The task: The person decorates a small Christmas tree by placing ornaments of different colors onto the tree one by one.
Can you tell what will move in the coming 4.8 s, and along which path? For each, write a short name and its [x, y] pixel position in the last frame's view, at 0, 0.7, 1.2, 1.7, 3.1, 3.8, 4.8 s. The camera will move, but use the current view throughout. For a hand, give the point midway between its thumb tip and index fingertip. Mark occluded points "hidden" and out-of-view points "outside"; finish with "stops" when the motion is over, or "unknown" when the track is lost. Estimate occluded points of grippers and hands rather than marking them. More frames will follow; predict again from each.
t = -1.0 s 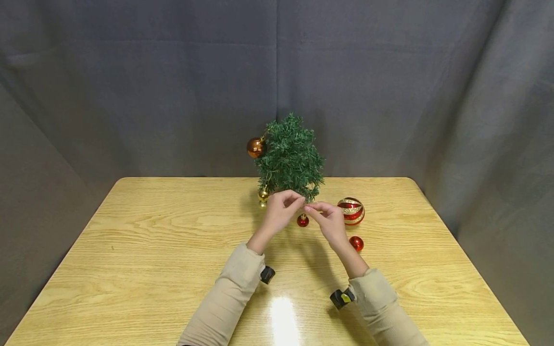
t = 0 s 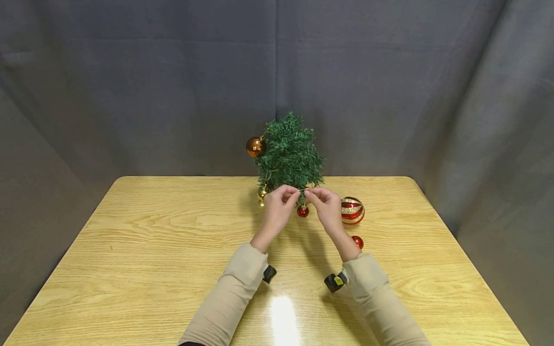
left hand: [299, 191] [297, 194] [296, 197] [296, 197] [304, 180] stops
right hand: [305, 191] [303, 195] [303, 199] [305, 200] [323, 211] [336, 219] [350, 228]

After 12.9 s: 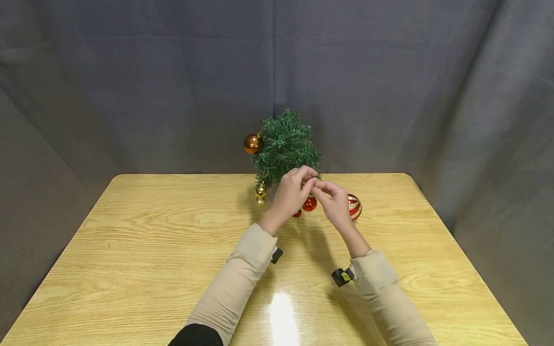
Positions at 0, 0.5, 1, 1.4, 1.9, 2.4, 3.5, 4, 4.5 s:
medium shiny red ball ornament: [309, 203] [317, 205] [318, 201] [317, 192] [315, 187] [309, 189] [305, 197] stops
left hand: [315, 177] [308, 179] [304, 181] [302, 173] [301, 169] [301, 170] [300, 173] [303, 174] unknown
right hand: [311, 186] [312, 183] [306, 180] [306, 172] [305, 167] [305, 169] [305, 177] [309, 175] unknown

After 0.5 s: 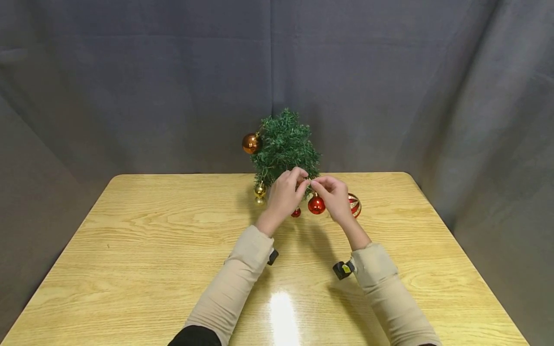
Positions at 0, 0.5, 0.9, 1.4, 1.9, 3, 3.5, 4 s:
medium shiny red ball ornament: [317, 205] [317, 201] [316, 192] [314, 186] [308, 188] [305, 197] stops
left hand: [307, 178] [303, 180] [301, 173] [300, 168] [300, 169] [299, 173] [302, 173] unknown
right hand: [311, 182] [305, 180] [305, 172] [304, 166] [304, 168] [304, 177] [308, 175] unknown

